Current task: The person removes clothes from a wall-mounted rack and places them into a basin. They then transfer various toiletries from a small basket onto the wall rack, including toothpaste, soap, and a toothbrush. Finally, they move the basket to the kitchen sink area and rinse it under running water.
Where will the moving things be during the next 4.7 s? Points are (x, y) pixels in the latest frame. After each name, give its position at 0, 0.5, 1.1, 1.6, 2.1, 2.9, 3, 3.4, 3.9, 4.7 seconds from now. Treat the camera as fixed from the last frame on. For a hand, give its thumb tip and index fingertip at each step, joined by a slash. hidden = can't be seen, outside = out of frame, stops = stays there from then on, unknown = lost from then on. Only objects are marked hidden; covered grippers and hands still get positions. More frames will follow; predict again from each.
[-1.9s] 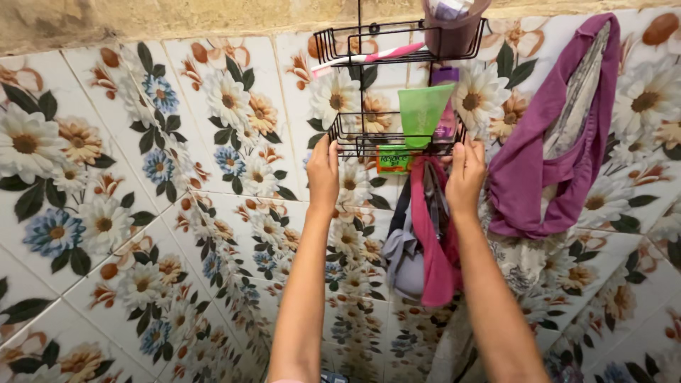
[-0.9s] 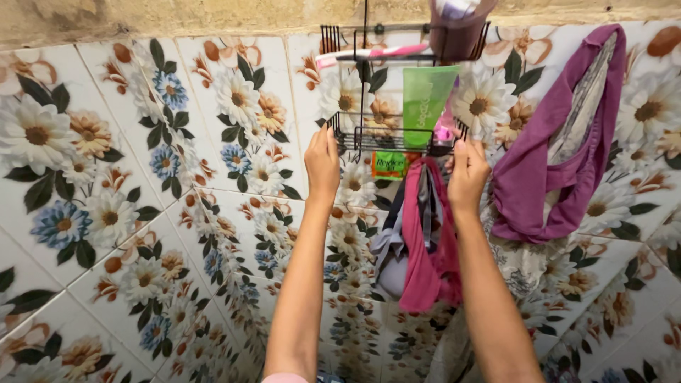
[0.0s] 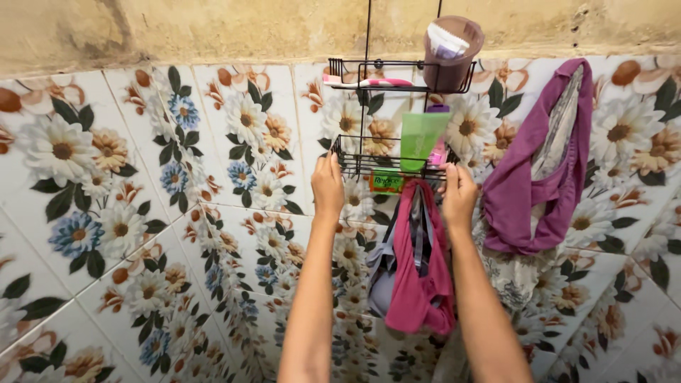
black wire rack: (394, 157) (390, 171) (406, 174) stops
pink and grey clothes bundle: (411, 261) (411, 257) (411, 259) (405, 250) (405, 248) (406, 260) (400, 273) (353, 380) outside hidden
translucent green tube: (421, 138) (416, 153) (410, 151) stops
left hand: (333, 158)/(335, 152) (336, 188)/(339, 180) (399, 221)/(391, 210) (386, 222)/(382, 208) (392, 223)/(386, 209) (396, 241)/(390, 216) (395, 256)/(377, 230) (349, 359)/(343, 337) outside (420, 345)/(416, 326)
right hand: (452, 167)/(440, 169) (440, 191)/(439, 181) (421, 216)/(422, 210) (406, 222)/(417, 202) (416, 212)/(416, 196) (422, 225)/(418, 208) (417, 246)/(414, 223) (374, 335)/(362, 323) outside (488, 302)/(513, 291)

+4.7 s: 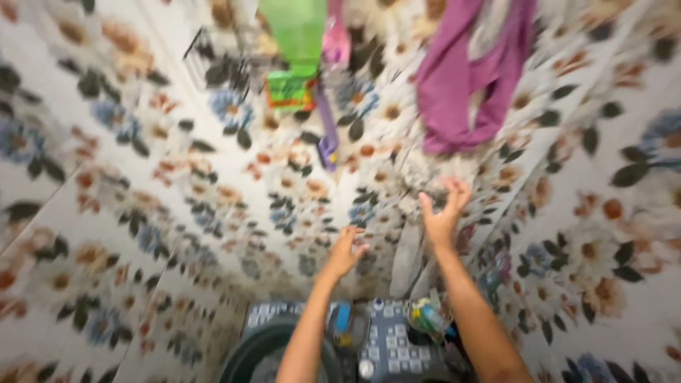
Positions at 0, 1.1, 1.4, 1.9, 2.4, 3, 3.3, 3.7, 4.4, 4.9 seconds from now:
purple garment: (468, 80) (475, 152) (425, 208) (371, 285) (317, 352) outside stops
white floral-print garment: (431, 181) (446, 161) (390, 246) (253, 359) outside (216, 345) (267, 310) (373, 244) (449, 132) (456, 162)
left hand: (367, 247)/(362, 231) (444, 200)/(414, 153) (377, 255)/(378, 244) (200, 370)/(217, 335) outside (156, 356)/(180, 318) (200, 307)/(223, 278) (314, 250)/(336, 241) (403, 182)/(408, 185) (325, 293)/(330, 291)
right hand: (420, 197)/(442, 181) (463, 123)/(465, 114) (424, 179)/(415, 174) (355, 246)/(354, 258) (286, 364)/(261, 352) (297, 343)/(282, 331) (354, 290)/(345, 281) (472, 163)/(481, 153) outside (425, 221)/(424, 197)

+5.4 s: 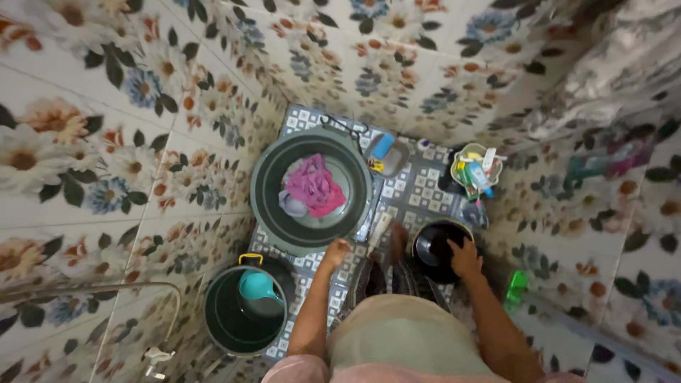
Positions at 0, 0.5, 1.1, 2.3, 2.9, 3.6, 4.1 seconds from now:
small cream plastic basket: (476, 168) (476, 168) (476, 168) (461, 167) (446, 189) (356, 163) (364, 133)
green Closeup toothpaste tube: (468, 181) (468, 181) (468, 181) (455, 180) (447, 209) (381, 192) (409, 161)
light blue bottle: (479, 178) (479, 178) (479, 178) (471, 171) (476, 205) (380, 181) (385, 148)
left hand: (361, 236)/(357, 233) (364, 273)/(361, 269) (408, 248)/(401, 252) (440, 176)/(440, 169) (418, 205)/(415, 194) (356, 187)/(351, 170) (373, 173)/(368, 157)
right hand: (452, 256)/(446, 236) (453, 279)/(442, 266) (450, 239)/(452, 228) (451, 201)/(460, 196) (463, 216)/(455, 209) (411, 191)/(410, 183) (454, 150)/(447, 144)

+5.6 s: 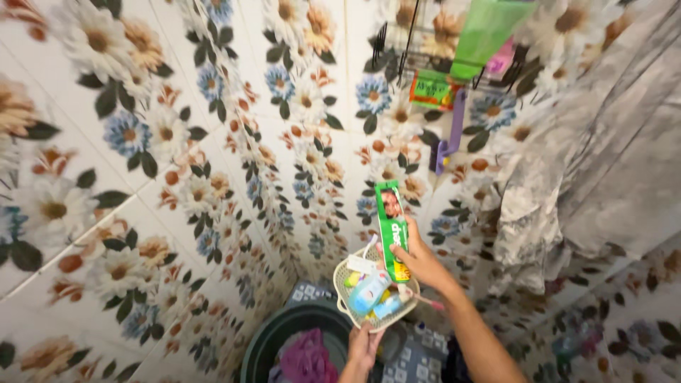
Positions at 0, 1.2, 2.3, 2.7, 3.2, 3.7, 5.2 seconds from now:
small cream plastic basket: (375, 289) (376, 294) (381, 291) (381, 291) (382, 292) (380, 299) (393, 303)
green Closeup toothpaste tube: (393, 230) (413, 65) (423, 63) (419, 61) hidden hidden hidden
light blue bottle: (369, 293) (373, 293) (378, 290) (378, 290) (379, 291) (377, 298) (374, 308)
left hand: (370, 317)/(371, 307) (364, 323)/(363, 313) (367, 323)/(367, 313) (366, 325)/(367, 315) (366, 328)/(368, 320) (369, 336)/(369, 327) (379, 341)/(383, 331)
right hand: (393, 247)/(400, 216) (426, 73)/(423, 48) (426, 73)/(427, 51) (427, 78)/(446, 40) (393, 260)/(384, 250) (405, 288)/(406, 271) (363, 284)/(366, 272)

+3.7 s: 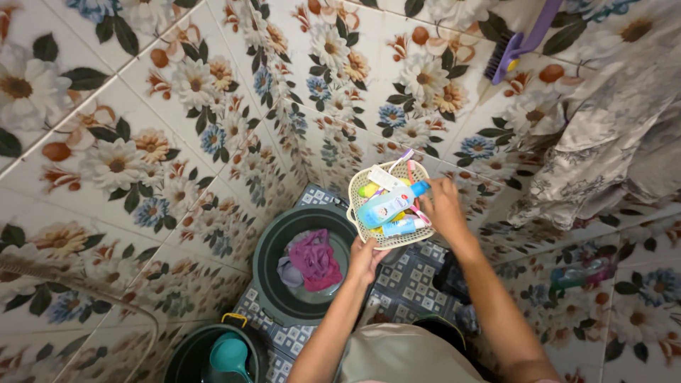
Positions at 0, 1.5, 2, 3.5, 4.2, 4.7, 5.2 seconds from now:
small cream plastic basket: (392, 204) (405, 210) (400, 199) (394, 200) (390, 199) (398, 201) (420, 175)
light blue bottle: (390, 204) (385, 216) (382, 212) outside outside outside outside
left hand: (376, 239)/(377, 230) (386, 244)/(390, 235) (381, 236)/(387, 226) (373, 229)/(378, 218) (370, 229)/(374, 218) (373, 230)/(377, 220) (388, 205)/(393, 196)
right hand: (422, 197)/(426, 180) (377, 189)/(381, 177) (374, 206)/(379, 172) outside outside outside outside

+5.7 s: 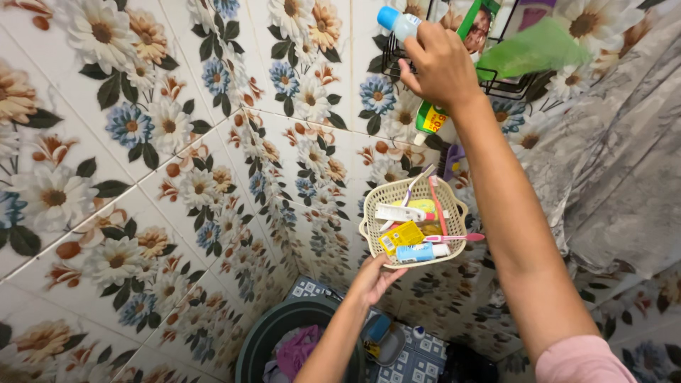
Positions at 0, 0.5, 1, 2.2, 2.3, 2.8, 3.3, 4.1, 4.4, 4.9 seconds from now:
small cream plastic basket: (414, 221) (432, 225) (459, 272) (410, 275) (408, 274) (401, 275) (391, 279) (401, 285) (400, 281) (397, 276)
green Closeup toothpaste tube: (453, 70) (416, 128) (415, 202) (416, 261) (415, 252) (420, 38) (418, 52) (437, 77) (445, 80) (458, 84)
light blue bottle: (415, 32) (447, 68) (447, 68) (447, 68) (447, 68) (447, 68) (447, 68) hidden hidden hidden
translucent green tube: (529, 51) (497, 199) (465, 245) (440, 273) (434, 271) (422, 275) (405, 277) (409, 280) (412, 274) (414, 264)
left hand: (389, 257)/(397, 250) (418, 253)/(425, 244) (429, 299)/(436, 289) (389, 298)/(393, 290) (388, 298)/(391, 290) (380, 304)/(384, 295) (371, 309)/(372, 298) (379, 313)/(381, 303) (382, 311)/(381, 296) (381, 308)/(384, 295)
right hand: (406, 63)/(415, 50) (369, 155)/(401, 146) (390, 200)/(409, 198) (425, 256)/(415, 257) (429, 248)/(416, 244) (456, 50)/(448, 40) (436, 52)/(443, 55) (450, 99)/(452, 91) (415, 266)/(406, 248) (428, 285)/(430, 258)

